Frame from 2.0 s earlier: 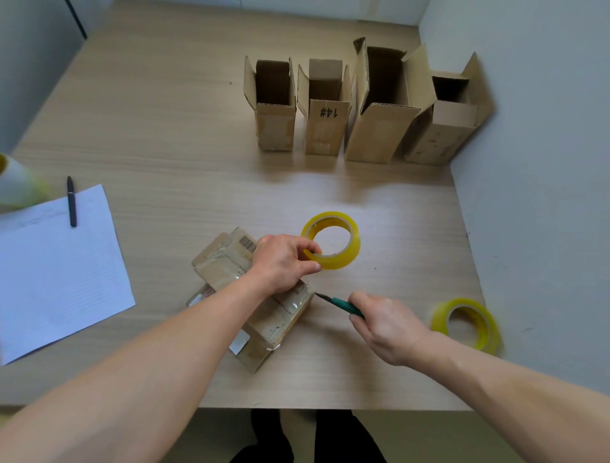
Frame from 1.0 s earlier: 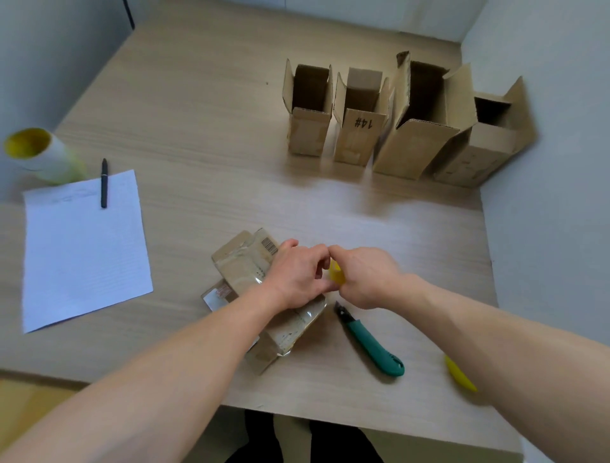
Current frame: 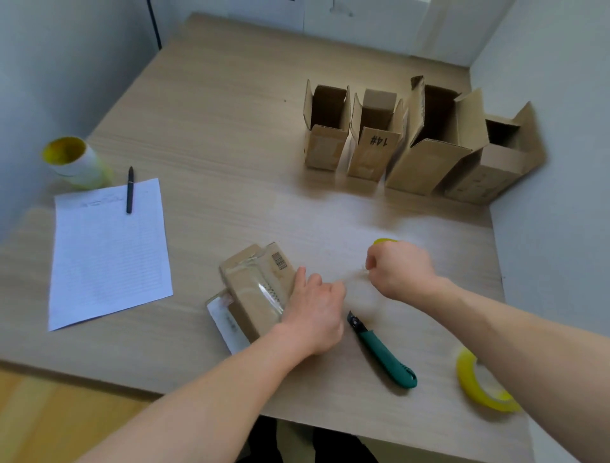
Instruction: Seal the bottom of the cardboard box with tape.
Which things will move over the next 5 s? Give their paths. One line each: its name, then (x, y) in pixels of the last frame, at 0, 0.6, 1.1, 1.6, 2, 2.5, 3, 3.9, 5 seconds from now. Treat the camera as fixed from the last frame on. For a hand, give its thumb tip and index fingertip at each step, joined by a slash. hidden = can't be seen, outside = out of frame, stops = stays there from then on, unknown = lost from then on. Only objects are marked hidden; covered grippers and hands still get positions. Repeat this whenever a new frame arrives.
small cardboard box with white label: (267, 298) (270, 294) (275, 294) (274, 278) (277, 265) (264, 245) (271, 247) (258, 247) (264, 247)
yellow tape roll: (386, 250) (363, 250) (372, 257) (382, 253) (383, 248) (376, 253) (373, 258) (324, 309) (328, 241)
left hand: (332, 314)/(334, 300) (324, 349)/(341, 320) (307, 330)/(291, 279) (295, 319)/(295, 273) (254, 298)/(288, 261) (304, 268)/(286, 235) (285, 280)/(290, 258) (266, 284)/(270, 297) (251, 285)/(254, 294)
right hand: (382, 266)/(370, 267) (363, 253)/(347, 250) (374, 261)/(358, 261) (381, 261)/(367, 262) (380, 256)/(366, 258) (371, 256)/(356, 257) (364, 264)/(353, 269) (314, 291)/(296, 277) (299, 262)/(292, 247)

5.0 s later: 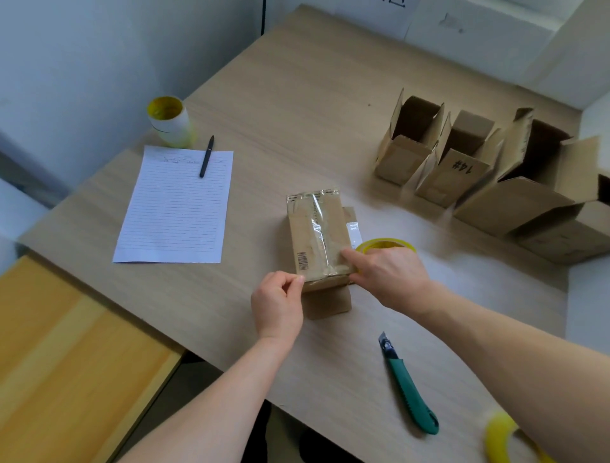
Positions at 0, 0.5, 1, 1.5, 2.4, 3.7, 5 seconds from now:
small cardboard box with white label: (319, 243) (321, 244) (322, 242) (315, 273) (313, 278) stops
yellow tape roll: (385, 256) (384, 253) (379, 259) (377, 307) (399, 287) (402, 288) (373, 298)
green utility knife: (409, 387) (409, 387) (409, 387) (409, 387) (409, 387) (382, 355) (423, 390)
left hand: (297, 276)/(297, 286) (291, 258)/(282, 244) (343, 282)/(351, 235) (354, 308)/(360, 271) (370, 296)/(375, 289) (373, 298)/(378, 288) (357, 312)/(356, 283)
right hand: (349, 268)/(346, 251) (350, 270)/(346, 250) (348, 276)/(341, 245) (373, 315)/(363, 296) (387, 306)/(399, 285) (390, 364)/(384, 366) (365, 301)/(360, 294)

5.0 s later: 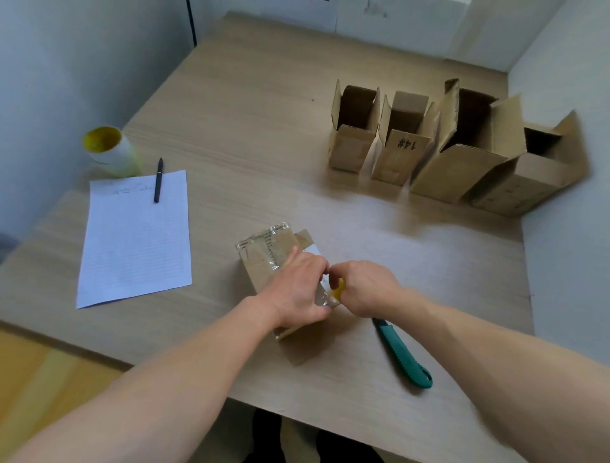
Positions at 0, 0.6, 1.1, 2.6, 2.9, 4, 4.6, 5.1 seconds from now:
yellow tape roll: (340, 286) (393, 259) (384, 306) (385, 343) stops
left hand: (333, 303)/(326, 275) (325, 305)/(320, 276) (332, 297)/(324, 277) (279, 312)/(276, 282) (271, 307)/(273, 282) (273, 244)/(262, 221) (267, 235)/(270, 237) (263, 234)/(242, 225)
right hand: (338, 291)/(332, 285) (372, 276)/(365, 276) (370, 322)/(371, 322) (286, 326)/(278, 284) (293, 314)/(277, 285) (290, 237)/(292, 216) (292, 230)/(286, 239) (293, 229)/(288, 244)

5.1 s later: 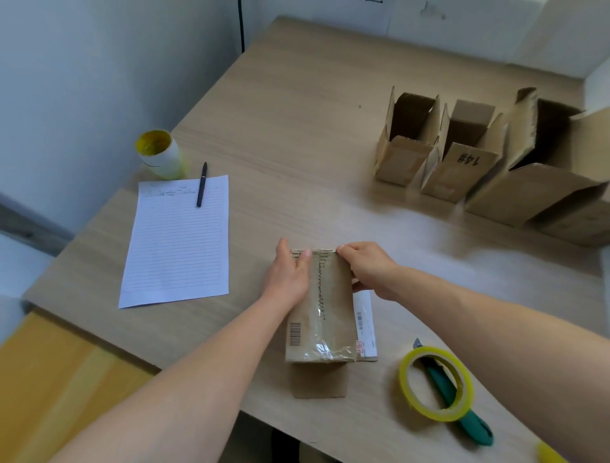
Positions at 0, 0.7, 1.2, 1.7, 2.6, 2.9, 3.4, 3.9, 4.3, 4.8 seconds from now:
small cardboard box with white label: (321, 310) (320, 316) (321, 300) (320, 303) (311, 302) (318, 310) (325, 261) (359, 242) (353, 247) (323, 165)
left hand: (306, 249)/(284, 236) (299, 267)/(303, 287) (324, 325)/(296, 265) (325, 341)/(305, 290) (314, 264)/(310, 233) (326, 273)/(307, 247) (311, 166)/(314, 199) (360, 238)/(327, 232) (315, 247)/(309, 230) (285, 158)/(286, 152)
right hand: (338, 246)/(331, 260) (356, 263)/(350, 291) (341, 299)/(365, 263) (326, 340)/(357, 290) (337, 264)/(340, 232) (335, 268)/(335, 248) (362, 190)/(364, 204) (389, 241)/(387, 258) (398, 241)/(393, 249) (348, 184)/(361, 167)

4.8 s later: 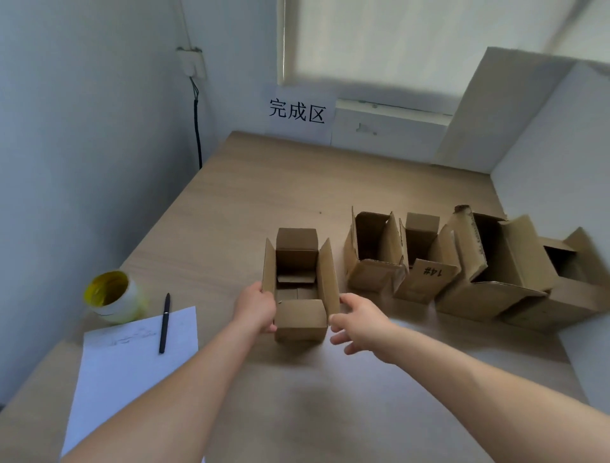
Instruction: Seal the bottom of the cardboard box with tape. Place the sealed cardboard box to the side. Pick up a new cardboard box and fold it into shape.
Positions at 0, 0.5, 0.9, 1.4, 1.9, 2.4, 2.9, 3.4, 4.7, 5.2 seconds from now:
small cardboard box with white label: (299, 286) (325, 251) stops
left hand: (262, 293)/(261, 281) (296, 249)/(293, 241) (302, 245)/(289, 238) (336, 306)/(300, 262) unknown
right hand: (332, 319)/(339, 292) (346, 281)/(359, 260) (366, 271)/(375, 252) (463, 281)/(454, 240) unknown

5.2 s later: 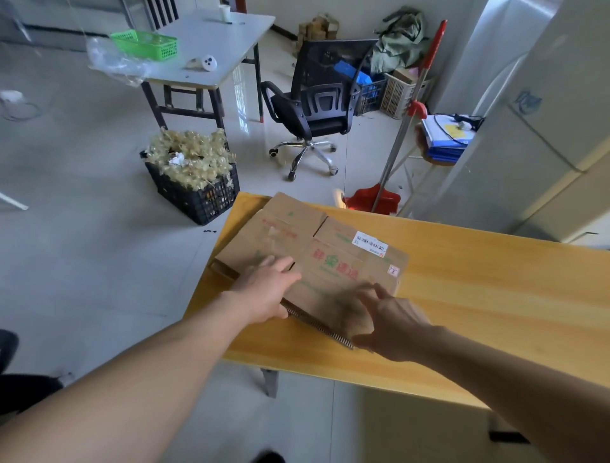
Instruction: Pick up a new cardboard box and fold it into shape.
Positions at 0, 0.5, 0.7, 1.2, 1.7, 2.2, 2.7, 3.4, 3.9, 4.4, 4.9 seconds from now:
larger cardboard box with red and green print: (313, 264) (310, 261) (322, 241) (486, 222) outside outside outside outside outside outside outside
left hand: (288, 310)/(300, 273) (297, 271)/(300, 269) (316, 225)/(316, 210) (376, 180)/(367, 178) outside outside outside outside outside outside outside
right hand: (350, 339)/(354, 290) (365, 316)/(364, 313) (399, 269)/(395, 276) outside outside unknown

